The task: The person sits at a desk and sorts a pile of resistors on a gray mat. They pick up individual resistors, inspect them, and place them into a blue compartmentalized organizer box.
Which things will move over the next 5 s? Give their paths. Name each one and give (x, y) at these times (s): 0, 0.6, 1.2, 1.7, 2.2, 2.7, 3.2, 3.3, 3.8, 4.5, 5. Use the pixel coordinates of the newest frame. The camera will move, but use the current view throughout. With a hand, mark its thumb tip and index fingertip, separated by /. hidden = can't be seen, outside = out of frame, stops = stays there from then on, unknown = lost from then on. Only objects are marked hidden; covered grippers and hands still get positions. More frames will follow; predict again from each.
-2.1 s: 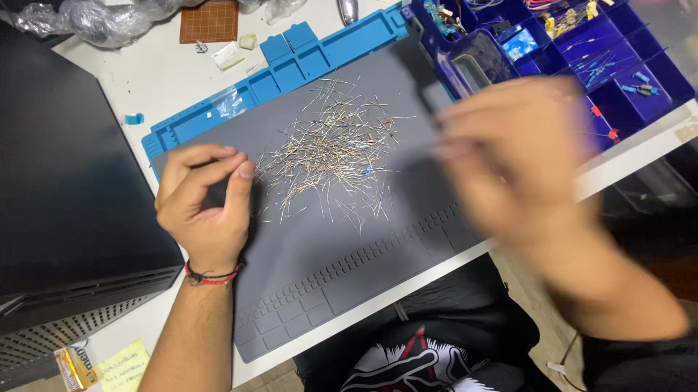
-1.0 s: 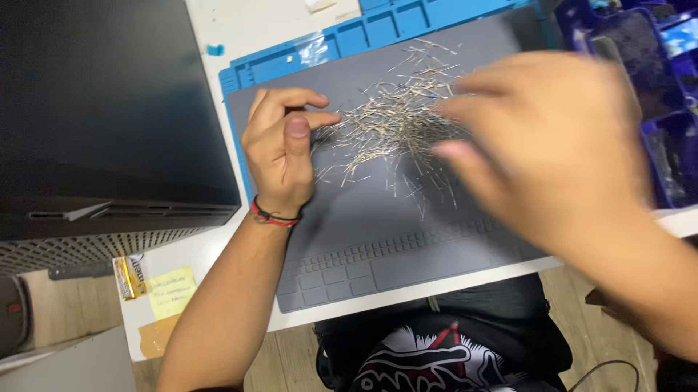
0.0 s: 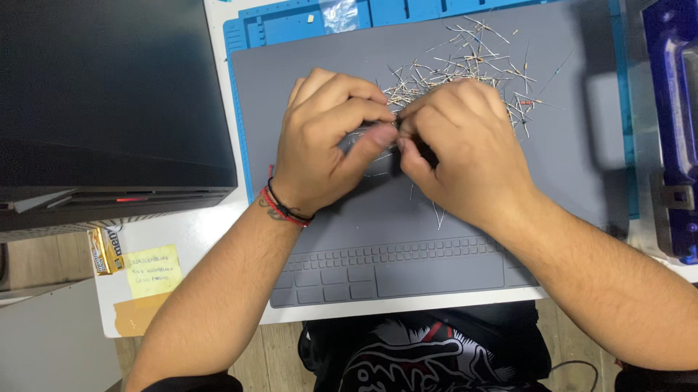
small resistor with wire leads: (397, 122) (417, 120) (413, 113) (411, 120) (411, 124) (415, 120) (411, 122) (412, 124) (415, 131) (412, 114) (411, 123)
left hand: (395, 128)/(385, 124) (409, 131)/(409, 125) (404, 124)/(402, 116) (407, 125)/(405, 128) (409, 134)/(408, 135) (407, 130)/(408, 125) (404, 129)/(408, 128) (402, 130)/(405, 131) (405, 132)/(406, 137) (398, 118)/(398, 121) (402, 124)/(403, 122)
right hand: (407, 137)/(411, 139) (431, 111)/(433, 121) (436, 106)/(434, 100) (418, 117)/(418, 117) (422, 120)/(423, 123) (446, 105)/(443, 92) (424, 117)/(422, 120) (426, 119)/(428, 121) (428, 127)/(434, 130) (452, 109)/(453, 105) (420, 122)/(424, 119)

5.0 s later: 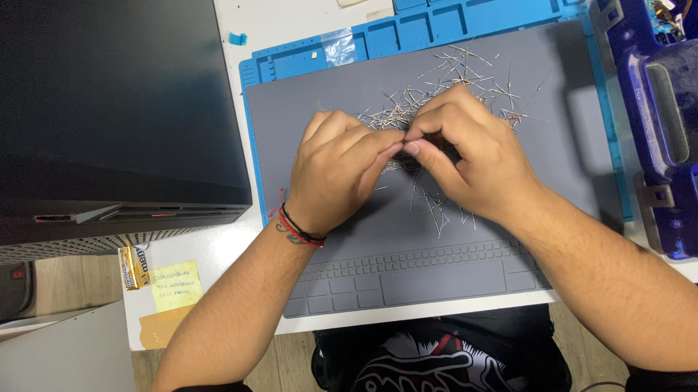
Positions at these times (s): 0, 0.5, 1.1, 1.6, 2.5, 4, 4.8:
small resistor with wire leads: (404, 140) (405, 144) (396, 132) (403, 144) (371, 128) hidden hidden
left hand: (396, 142)/(397, 140) (399, 144)/(394, 149) (385, 131)/(387, 130) (395, 141)/(400, 141) (365, 124)/(354, 123) outside (376, 161)/(380, 141)
right hand: (412, 139)/(415, 137) (415, 137)/(416, 143) (418, 137)/(425, 122) (403, 148)/(415, 145) (394, 194)/(405, 202) (369, 215)/(365, 192) (412, 163)/(403, 130)

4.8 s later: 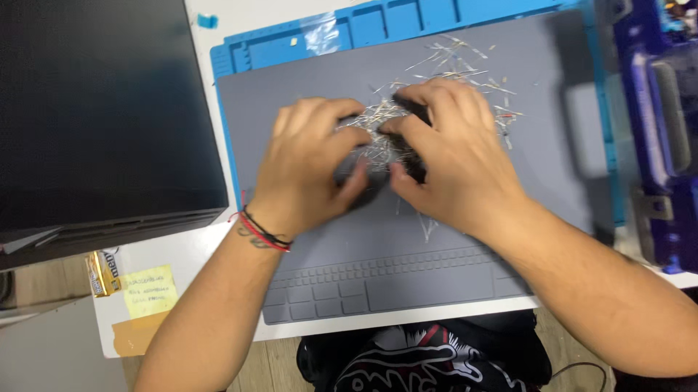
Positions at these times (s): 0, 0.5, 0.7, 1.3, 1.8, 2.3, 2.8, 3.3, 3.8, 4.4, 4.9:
small resistor with wire leads: hidden (380, 152) (380, 145) (382, 144) (383, 143) (377, 150) (371, 141) (379, 144) (383, 146) (377, 152) (372, 141)
left hand: (360, 162)/(365, 141) (385, 157)/(370, 153) (376, 147)/(368, 151) (371, 148)/(365, 152) (373, 142)/(367, 150) (356, 128)/(357, 149) (361, 133)/(353, 140) (376, 147)/(370, 140) (369, 143)/(369, 145) (360, 139)/(362, 146) (360, 137)/(356, 141)
right hand: (398, 164)/(390, 129) (389, 154)/(396, 148) (387, 144)/(394, 140) (394, 135)/(406, 140) (392, 140)/(405, 144) (390, 145)/(406, 152) (401, 140)/(409, 117) (393, 142)/(401, 144) (386, 141)/(396, 146) (388, 145)/(389, 148) (406, 134)/(413, 138)

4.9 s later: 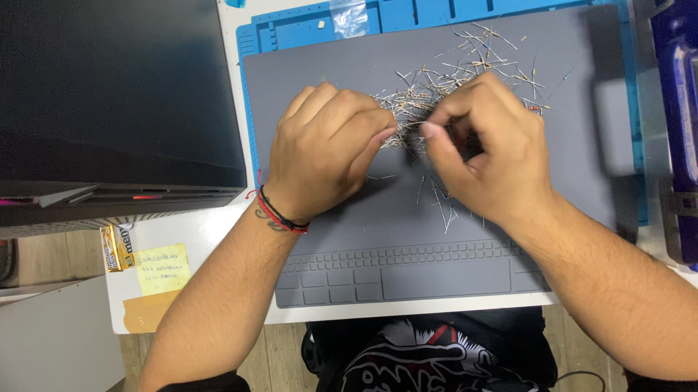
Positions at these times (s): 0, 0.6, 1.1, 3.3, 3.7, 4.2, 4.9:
left hand: (390, 121)/(385, 126) (384, 126)/(396, 138) (398, 132)/(391, 134) outside (346, 107)/(357, 92) (395, 143)/(400, 131) (389, 127)/(391, 131)
right hand: (433, 122)/(441, 126) (412, 133)/(422, 133) (418, 124)/(426, 129) (431, 107)/(417, 100) (429, 127)/(419, 104) (418, 135)/(420, 137) (403, 149)/(413, 138)

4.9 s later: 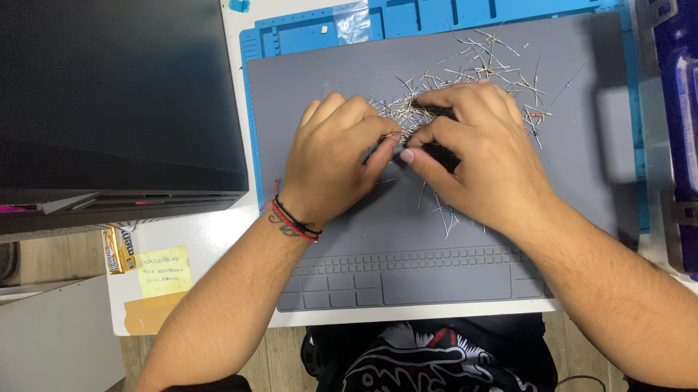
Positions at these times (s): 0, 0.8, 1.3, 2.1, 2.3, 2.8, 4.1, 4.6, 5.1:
small resistor with wire leads: hidden (410, 136) (426, 122) (410, 132) (413, 136) (415, 141) (408, 149) (405, 153) (403, 153)
left hand: (393, 134)/(395, 137) (404, 138)/(404, 141) (407, 150)/(406, 132) (401, 133)/(404, 132) (403, 137)/(405, 136) (405, 141)/(406, 142) (405, 146)/(400, 153) (403, 149)/(396, 157) (399, 148)/(395, 154)
right hand: (406, 156)/(416, 145) (417, 138)/(416, 134) (451, 113)/(450, 117) (409, 143)/(421, 131) (414, 137)/(423, 132) (428, 135)/(426, 137) (416, 138)/(423, 137) (411, 139)/(429, 142) (411, 145)/(420, 143)

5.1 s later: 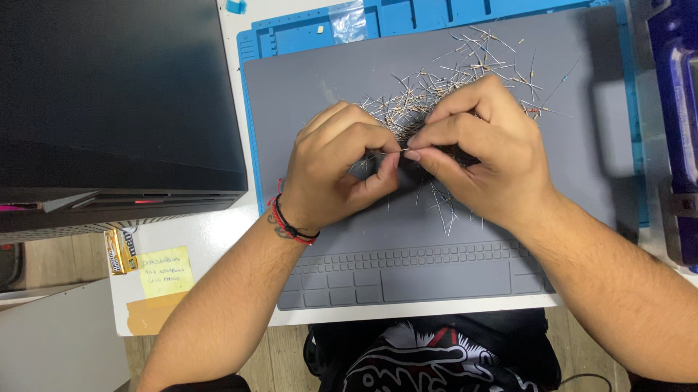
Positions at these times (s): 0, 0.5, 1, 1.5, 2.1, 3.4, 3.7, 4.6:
small resistor with wire leads: (399, 150) (397, 148) (399, 139) (393, 136) (402, 137) (417, 164) (417, 163) (420, 136)
left hand: (395, 145)/(391, 151) (398, 145)/(393, 148) (404, 145)/(401, 138) (398, 140)/(392, 141) (398, 145)/(396, 137) (415, 174)/(406, 175) (416, 173)/(407, 173) (410, 145)/(409, 142)
right hand: (408, 142)/(417, 140) (414, 135)/(421, 142) (414, 138)/(425, 140) (412, 142)/(425, 146) (424, 132)/(429, 127) (422, 151)/(421, 154) (421, 151)/(420, 156) (442, 116)/(439, 100)

